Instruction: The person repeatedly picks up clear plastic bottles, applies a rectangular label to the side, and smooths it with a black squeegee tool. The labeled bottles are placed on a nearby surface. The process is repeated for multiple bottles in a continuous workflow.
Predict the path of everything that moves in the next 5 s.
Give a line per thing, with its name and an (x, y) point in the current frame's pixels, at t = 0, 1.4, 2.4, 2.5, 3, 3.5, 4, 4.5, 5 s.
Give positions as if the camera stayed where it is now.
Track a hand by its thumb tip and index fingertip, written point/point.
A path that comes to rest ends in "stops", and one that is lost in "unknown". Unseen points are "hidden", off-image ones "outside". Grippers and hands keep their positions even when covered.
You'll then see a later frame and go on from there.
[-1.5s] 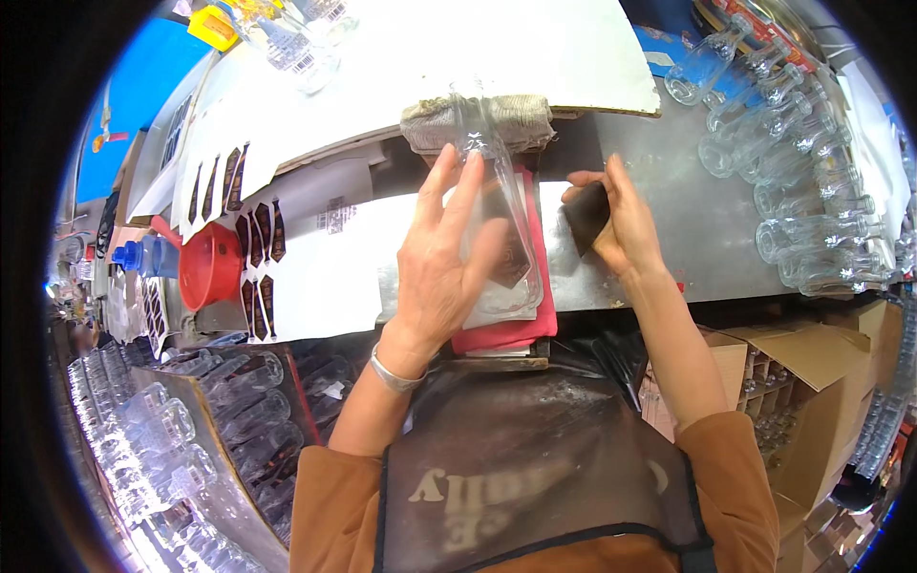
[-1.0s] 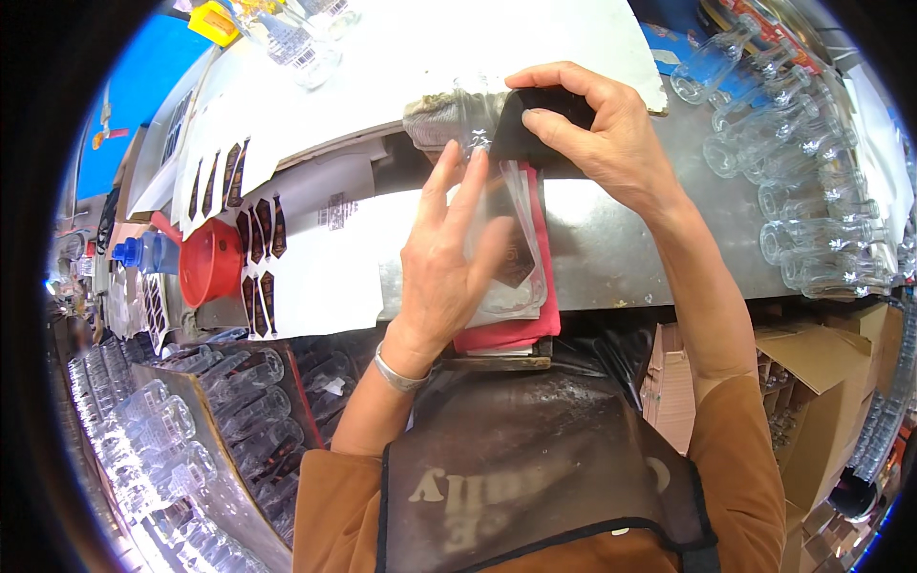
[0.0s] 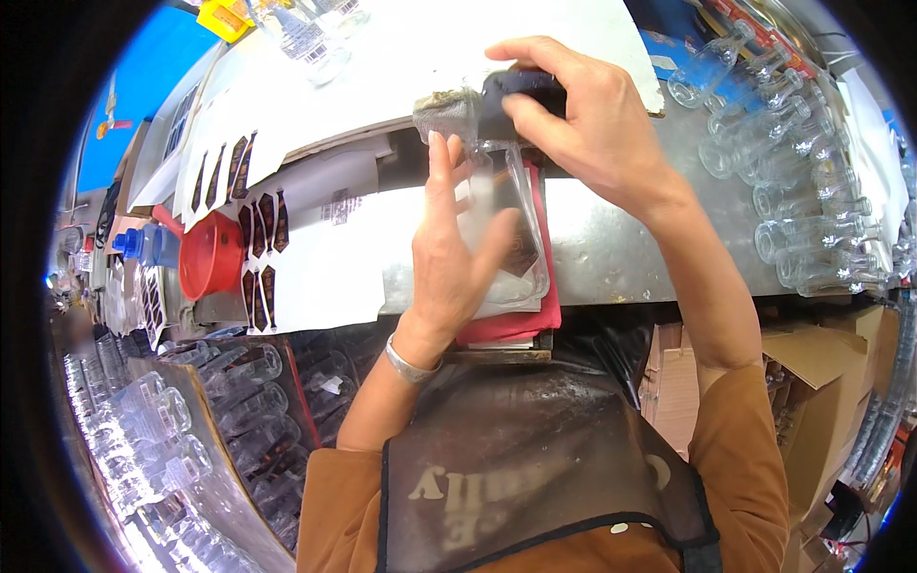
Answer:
clear bottle: (499, 208) (492, 218) (498, 202) (499, 202) (497, 186) (492, 178) (497, 201) (498, 199) (497, 208)
black squeegee: (513, 105) (530, 327) (562, 313) (563, 313) (535, 213) (499, 248) (564, 126) (543, 151) (496, 167)
left hand: (509, 215)/(433, 137) (513, 305)/(458, 207) unknown
right hand: (517, 98)/(496, 62) (540, 323)/(527, 302) (527, 254)/(530, 236) (526, 255)/(529, 234) (544, 218)/(539, 186) (515, 271)/(499, 261) (572, 109)/(565, 74) (546, 133)/(544, 109) (501, 170)/(480, 149)

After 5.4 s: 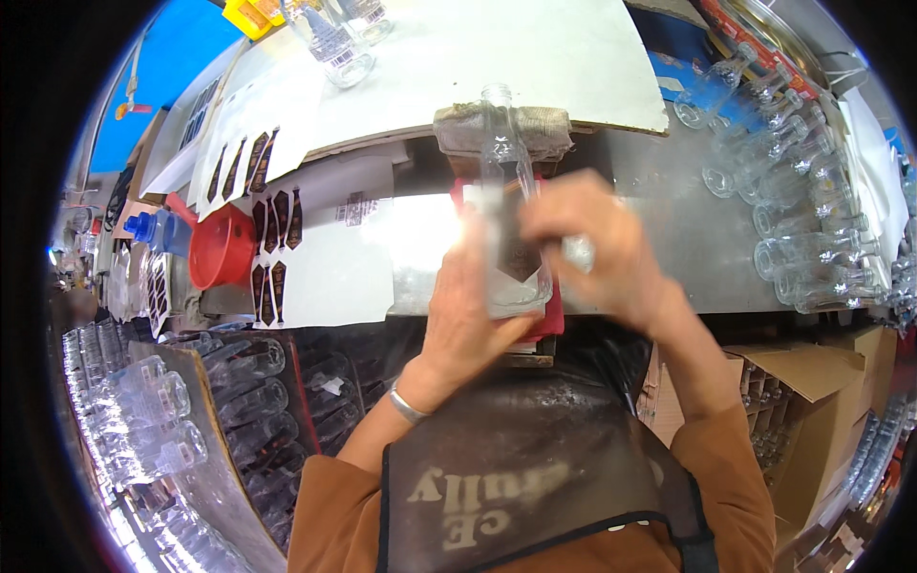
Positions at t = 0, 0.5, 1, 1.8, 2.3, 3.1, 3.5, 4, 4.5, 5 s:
black squeegee: (527, 229) (602, 350) (632, 305) (626, 323) (572, 336) (560, 336) (566, 284) (563, 291) (554, 292) (577, 265)
clear rectangular barcode label: (355, 209) hidden hidden (342, 261) (357, 306) (510, 215) (502, 215) (503, 223) stops
left hand: (527, 307)/(479, 213) (530, 300)/(479, 220) (270, 168)/(240, 156) (370, 291)/(352, 262) (356, 332)/(356, 320) (503, 287)/(514, 252) (493, 231)/(502, 174) (488, 239)/(495, 186) (492, 244)/(496, 187) (493, 249)/(496, 191)
right hand: (543, 237)/(529, 220) (557, 268)/(549, 258) (622, 227)/(620, 217) (617, 250)/(614, 234) (544, 295)/(560, 215) (530, 299)/(534, 224) (528, 214)/(528, 188) (524, 221)/(526, 193) (513, 227)/(522, 193) (554, 191)/(542, 193)

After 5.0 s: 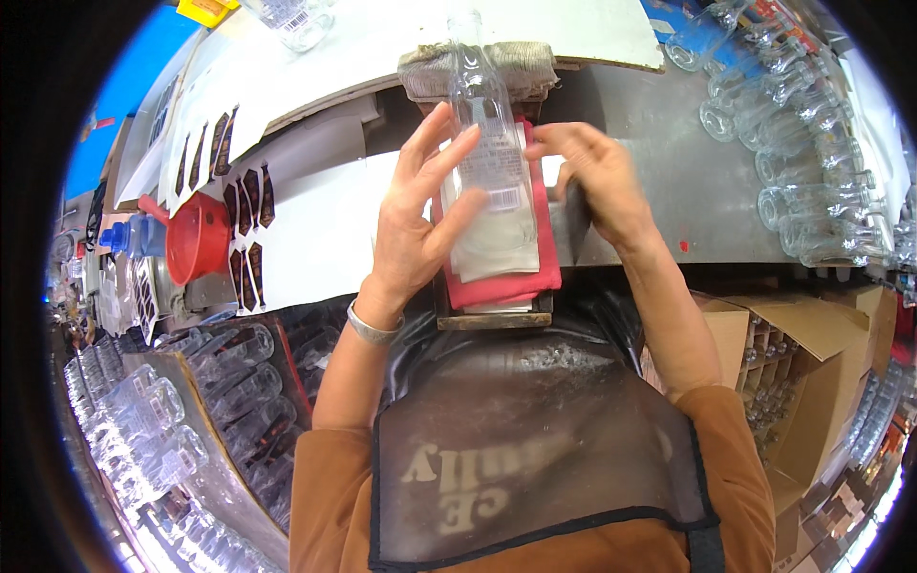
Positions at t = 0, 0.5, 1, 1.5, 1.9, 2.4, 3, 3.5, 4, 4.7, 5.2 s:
clear bottle: (487, 146) (488, 151) (483, 137) (491, 152) (483, 147) (494, 151) (434, 94) outside outside stops
clear bottle: (745, 106) (745, 106) (745, 106) (745, 106) (745, 106) (745, 106) (745, 106) (745, 106) (752, 105) (481, 143) (468, 147)
black squeegee: (576, 212) (547, 98) (529, 113) (510, 129) (516, 239) (506, 59) (644, 176) (683, 181) (778, 139) (572, 235) (609, 309)
left hand: (481, 197)/(481, 132) (480, 201)/(467, 127) (499, 253)/(414, 154) (494, 257)/(406, 160) (474, 260)/(436, 171) (397, 75)/(376, 24) outside unknown
right hand: (548, 132)/(534, 136) (544, 109)/(545, 74) (480, 249)/(462, 236) (499, 153)/(488, 129) (552, 259)/(538, 238) (500, 76)/(496, 52) (660, 167)/(649, 134) (701, 167)/(686, 151) (787, 83)/(798, 78) (519, 153)/(519, 129) (576, 205)/(570, 168)

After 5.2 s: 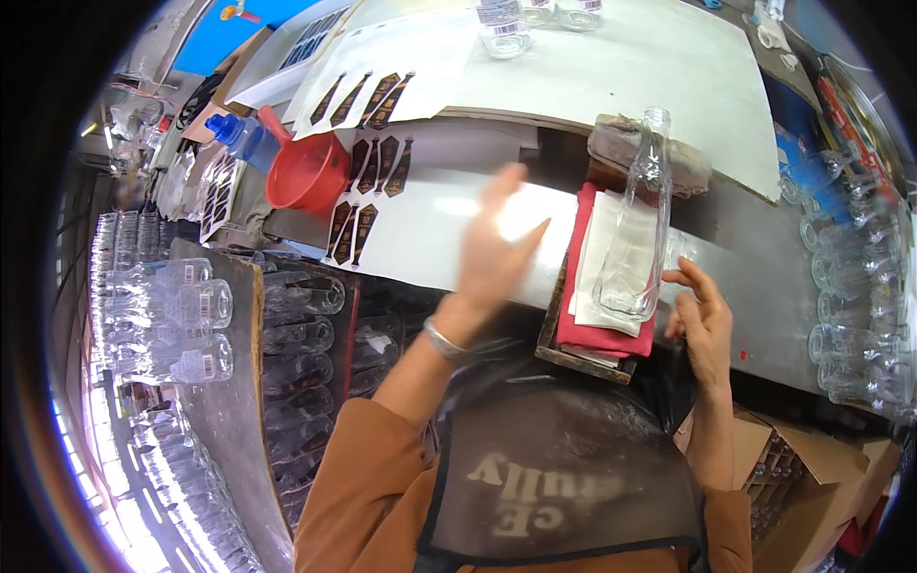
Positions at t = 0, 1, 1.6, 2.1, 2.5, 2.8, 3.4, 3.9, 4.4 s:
black squeegee: (673, 387) (681, 379) (685, 380) (693, 370) (675, 382) (647, 387) (549, 297) (519, 261) (519, 276)
black tie-shaped label: (380, 95) (380, 95) (373, 96) (332, 100) (388, 116) (419, 215) (423, 249) (429, 246) (394, 222)
black tie-shaped label: (388, 105) (389, 103) (379, 93) (354, 102) (399, 153) (438, 214) (452, 262) stops
left hand: (544, 225)/(514, 169) (372, 132)/(369, 131) (350, 104)/(355, 106) (307, 105)/(317, 101) (350, 115)/(365, 116) (431, 241)/(431, 228) (418, 263)/(403, 247) (429, 262)/(418, 265) (372, 245)/(379, 245)
right hand: (678, 292)/(680, 259) (691, 293)/(688, 276) (695, 303)/(691, 287) (704, 292)/(699, 274) (650, 285)/(641, 247) (623, 303)/(611, 266) (485, 251)/(482, 233) (471, 234)/(469, 230) (474, 251)/(476, 249)

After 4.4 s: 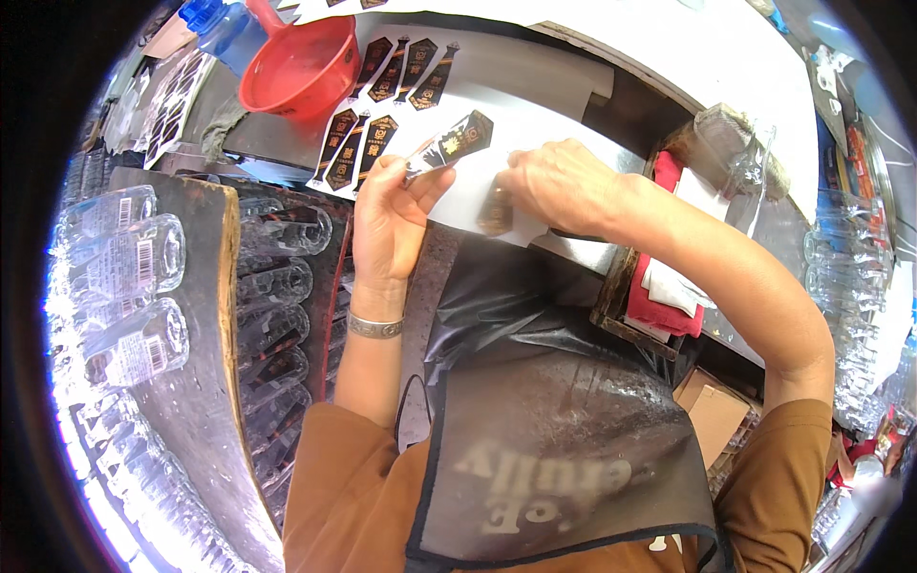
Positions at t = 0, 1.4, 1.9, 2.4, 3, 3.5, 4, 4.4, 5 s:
clear bottle: (741, 201) (741, 201) (741, 201) (741, 201) (741, 201) (741, 201) (716, 217) (718, 207) (710, 205)
black squeegee: (576, 233) hidden hidden hidden hidden hidden hidden hidden (729, 276)
black tie-shaped label: outside outside outside outside outside (339, 6) (505, 56) (611, 129) (716, 242)
black tie-shaped label: outside outside outside (508, 111) (504, 123) stops
black tie-shaped label: (456, 142) (443, 162) stops
left hand: (397, 167)/(406, 168) (308, 56)/(300, 57) (362, 23)/(365, 8) (489, 136)/(482, 129) (331, 22)/outside (323, 34)/(317, 24) (469, 26)/(474, 31) (711, 242)/(723, 243) (709, 240)/(740, 186)
right hand: (526, 194)/(526, 192) (632, 284)/(587, 229) (654, 292)/(637, 237) (654, 291)/(643, 245) (649, 286)/(642, 242) (702, 299)/(703, 256) (687, 305)/(729, 248) (681, 299)/(733, 244) (745, 192)/(719, 184)

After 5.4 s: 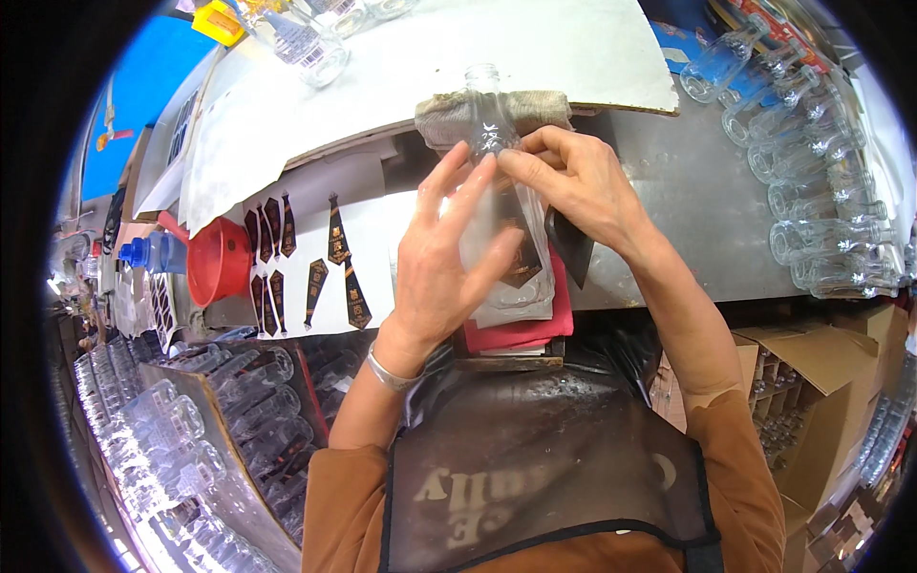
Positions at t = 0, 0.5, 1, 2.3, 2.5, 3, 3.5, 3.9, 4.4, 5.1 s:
black squeegee: (570, 246) (589, 330) (581, 330) (585, 332) (588, 325) (540, 129) (510, 107) (543, 174) (587, 163) (577, 315)
left hand: (509, 234)/(488, 159) (504, 264)/(465, 191) (498, 253)/(468, 189) (499, 213)/(491, 149) unknown
right hand: (504, 158)/(517, 157) (532, 258)/(539, 205) (528, 255)/(536, 207) (534, 257)/(533, 214) (552, 229)/(543, 207) (549, 117)/(534, 89) (516, 98)/(497, 68) (551, 177)/(534, 144) (608, 136)/(590, 119) (530, 246)/(536, 215)

